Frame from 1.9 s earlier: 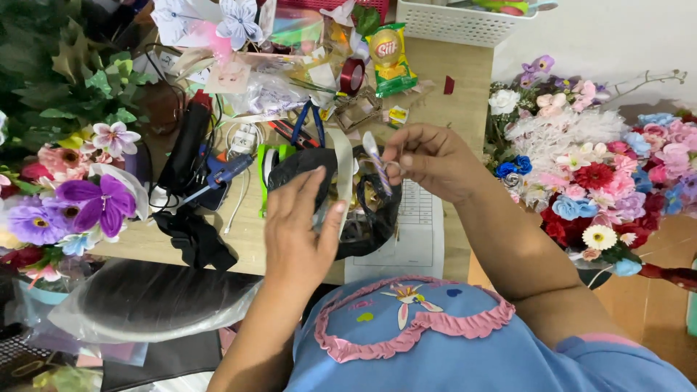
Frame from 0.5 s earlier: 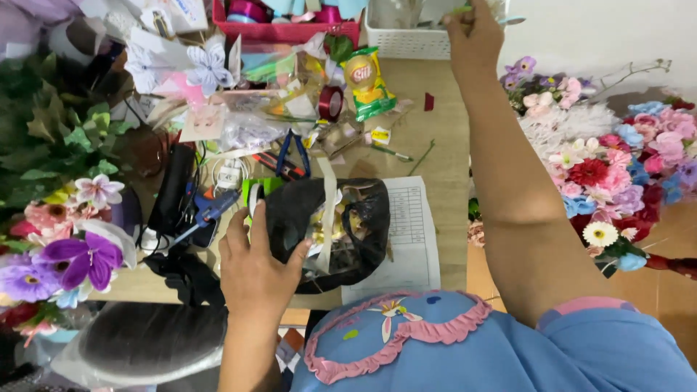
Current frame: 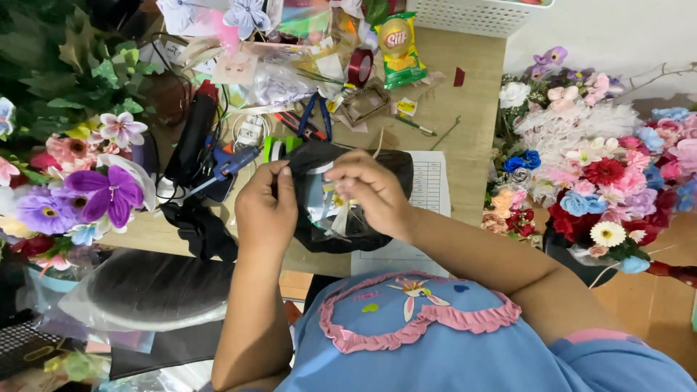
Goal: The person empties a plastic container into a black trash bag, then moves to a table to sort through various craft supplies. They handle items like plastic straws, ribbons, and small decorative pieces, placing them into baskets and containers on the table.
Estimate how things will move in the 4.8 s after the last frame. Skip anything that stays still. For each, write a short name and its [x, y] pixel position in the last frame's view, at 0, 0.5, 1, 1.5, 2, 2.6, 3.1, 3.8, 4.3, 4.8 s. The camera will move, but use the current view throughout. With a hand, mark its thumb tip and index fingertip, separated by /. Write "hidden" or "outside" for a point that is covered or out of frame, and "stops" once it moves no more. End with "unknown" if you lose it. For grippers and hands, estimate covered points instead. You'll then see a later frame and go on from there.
black plastic trash bag: [343, 198] [328, 206] [324, 215] [301, 242] [284, 246] [268, 247] [285, 237] [326, 220] [333, 216] [337, 206]
small gold-edged cardboard box: [363, 106] [363, 106] [363, 106] [361, 92] [310, 247] stops
black and red utility knife: [302, 125] [302, 125] [302, 125] [302, 125] [302, 125] [299, 128] [380, 141] [461, 121] outside outside
blue-handled pliers: [315, 113] [315, 113] [315, 113] [315, 113] [315, 113] [330, 134] [346, 158] [354, 174] [345, 175] [378, 144]
left hand: [281, 170]/[288, 166] [270, 199]/[283, 195] [286, 218]/[299, 207] [261, 271]/[272, 255] [223, 266]/[227, 249] [236, 261]/[238, 232] [271, 219]/[276, 202] [334, 177]/[348, 183] [329, 182]/[340, 161] [373, 149]/[386, 141]
right hand: [346, 180]/[328, 173] [346, 230]/[339, 215] [347, 210]/[351, 199] [367, 114]/[370, 101] [300, 193]/[297, 176] [311, 151]/[304, 124] [404, 155]/[383, 143] [475, 142]/[464, 124] [502, 1]/outside [440, 72]/[435, 53]

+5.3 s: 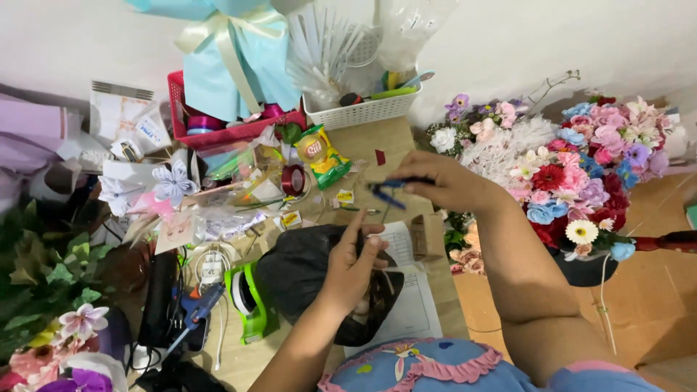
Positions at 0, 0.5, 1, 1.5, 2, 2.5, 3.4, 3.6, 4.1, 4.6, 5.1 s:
black plastic trash bag: [321, 283] [328, 282] [322, 296] [310, 319] [285, 351] [323, 377] [323, 343] [320, 338] [318, 343] [323, 336] [316, 360]
blue-handled pliers: [392, 191] [379, 102] [366, 118] stops
white printed paper sheet: [405, 285] [405, 285] [405, 285] [405, 285] [391, 281] [398, 286] [309, 365] [320, 360] [322, 359] [308, 368] [308, 368]
green stem offcut: [386, 205] [386, 205] [386, 205] [386, 205] [386, 205] [386, 205] [386, 205] [386, 205] [386, 205] [386, 205] [368, 209]
left hand: [374, 237]/[370, 221] [333, 246]/[328, 222] [306, 280]/[309, 251] [261, 338]/[264, 304] outside/[198, 380] outside/[247, 391] outside/[255, 376] outside/[263, 382] outside/[255, 385] outside/[258, 378] outside/[213, 384]
right hand: [403, 186]/[390, 174] [374, 110]/[380, 100] [415, 244]/[433, 206] [325, 354]/[309, 311] [382, 292]/[379, 237] [400, 292]/[405, 291] [318, 368]/[320, 365] [304, 347]/[311, 345] [322, 347]/[319, 337] [366, 309]/[360, 301] [358, 237]/[360, 210]

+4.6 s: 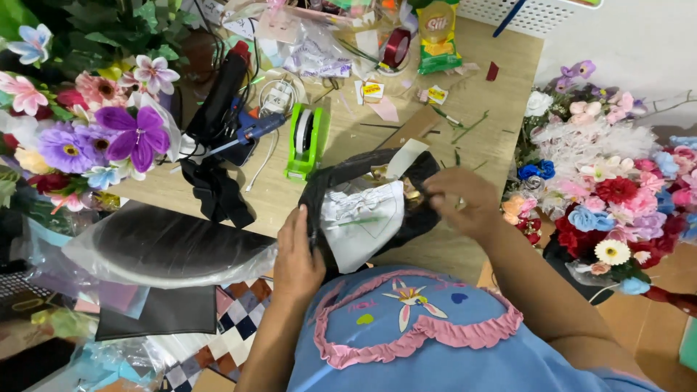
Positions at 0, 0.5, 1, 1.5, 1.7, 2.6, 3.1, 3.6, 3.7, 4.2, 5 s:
black plastic trash bag: [368, 207] [356, 222] [357, 214] [372, 210] stops
dark red ribbon roll: [396, 49] [396, 49] [396, 49] [396, 49] [396, 49] [383, 65] [376, 126] [360, 135] stops
clear packets of gold decorations: [362, 46] [362, 46] [362, 46] [362, 46] [362, 46] [362, 46] [374, 55] [404, 57] [412, 69] [429, 70] [417, 132]
white plastic straw: hidden hidden hidden hidden hidden hidden hidden hidden hidden [460, 42] [464, 130]
brown cardboard strip: [412, 128] [412, 128] [412, 128] [383, 146] [394, 151] [415, 133] [415, 133] [415, 133] hidden hidden hidden
green stem offcut: [470, 127] [458, 117] hidden hidden hidden hidden hidden hidden hidden hidden hidden
left hand: [314, 249]/[302, 209] [265, 239]/[261, 193] [304, 218]/[281, 185] [347, 157]/[335, 123] [376, 124]/[373, 101] [374, 60]/[379, 46] [370, 123]/[370, 107] [402, 88]/[358, 47] [407, 79]/[362, 36] [398, 68]/[385, 75] [405, 127]/[404, 108]
right hand: [430, 198]/[428, 188] [434, 141]/[451, 115] [447, 97]/[451, 84] [395, 118]/[399, 103] [379, 118]/[388, 108] [397, 140]/[405, 128] [385, 71]/[379, 51] [443, 59]/[439, 47] [448, 72]/[444, 65] [478, 97]/[474, 73] [481, 106]/[484, 85]

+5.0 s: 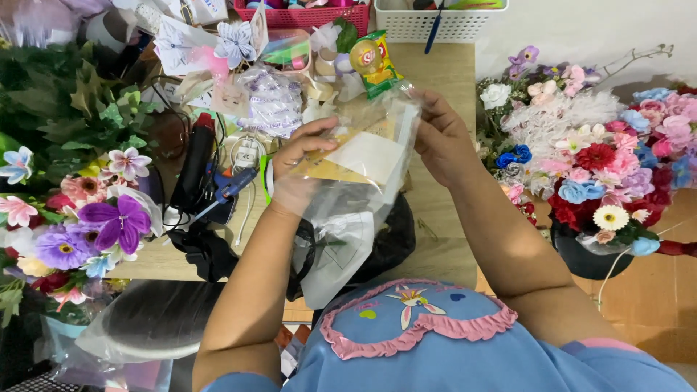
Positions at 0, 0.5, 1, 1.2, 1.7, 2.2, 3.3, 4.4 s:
clear packets of gold decorations: [354, 161] [359, 152] [370, 157] [370, 149] [358, 131] [349, 126] [422, 173] [411, 198]
white plastic straw: [401, 147] [348, 113] [369, 116] [374, 110] [421, 47] hidden hidden hidden
left hand: [342, 159]/[339, 143] [316, 159]/[325, 166] [336, 162]/[341, 177] [341, 162]/[347, 169] [324, 151]/[325, 152] [319, 150]/[320, 152] [392, 194]/[401, 176] [378, 217]/[344, 171]
right hand: [413, 121]/[410, 103] [417, 129]/[398, 121] [394, 134]/[392, 122] [394, 117]/[403, 113] [467, 36]/[465, 36] outside [493, 154]/[444, 94] [456, 166]/[455, 111]

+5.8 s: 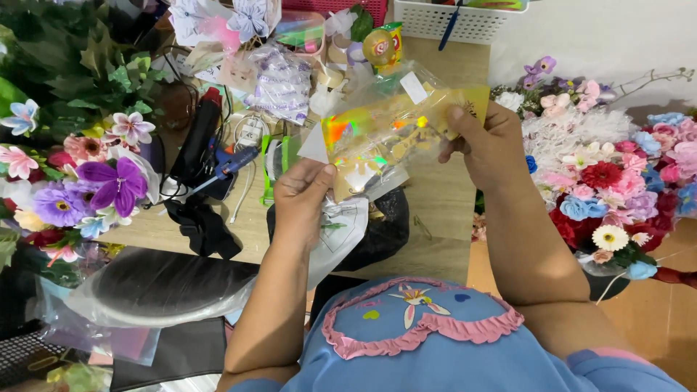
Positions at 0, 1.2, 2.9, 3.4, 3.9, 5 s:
black plastic trash bag: [348, 229] [348, 229] [348, 229] [348, 222] [325, 246] [306, 229]
dark red ribbon roll: [328, 155] [328, 155] [328, 155] [328, 155] [328, 155] [406, 104]
clear packets of gold decorations: [387, 133] [390, 93] outside hidden hidden hidden
left hand: [331, 168]/[328, 162] [346, 143]/[343, 130] [322, 133]/[311, 108] [321, 230]/[272, 190] [266, 253]/[261, 242] [265, 241]/[276, 230]
right hand: [452, 110]/[449, 111] [412, 102]/[472, 47] outside [430, 257]/[440, 204] [383, 220]/[395, 177] [413, 117]/[411, 115]

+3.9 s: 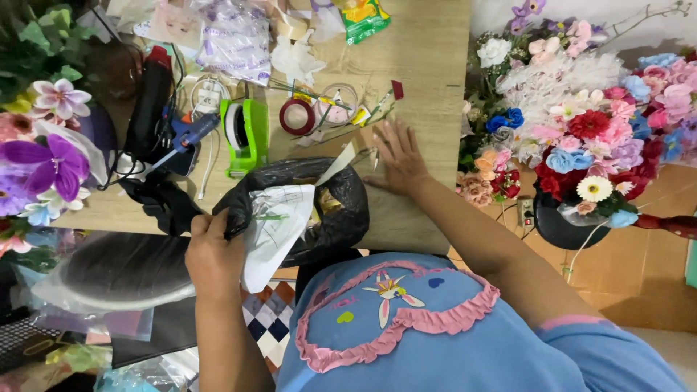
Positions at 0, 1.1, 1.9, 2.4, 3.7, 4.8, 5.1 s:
black plastic trash bag: [300, 212] [288, 200] [275, 194] [293, 187] stops
dark red ribbon roll: [296, 117] [379, 47] [397, 40] stops
purple-printed plastic packet: [235, 41] [235, 41] [264, 11] [312, 9] outside [293, 62] [283, 70]
left hand: [235, 224]/[228, 212] [228, 211]/[240, 198] [220, 212]/[222, 176] [276, 103]/[219, 52] [310, 104]/[291, 66] [292, 72]/[292, 78] [288, 64]/[280, 53]
right hand: [362, 180]/[371, 133] [388, 64]/[386, 61] [303, 36]/[313, 22] [345, 39]/[346, 35] [469, 10]/outside [324, 83]/[306, 57] [311, 121]/[280, 86]

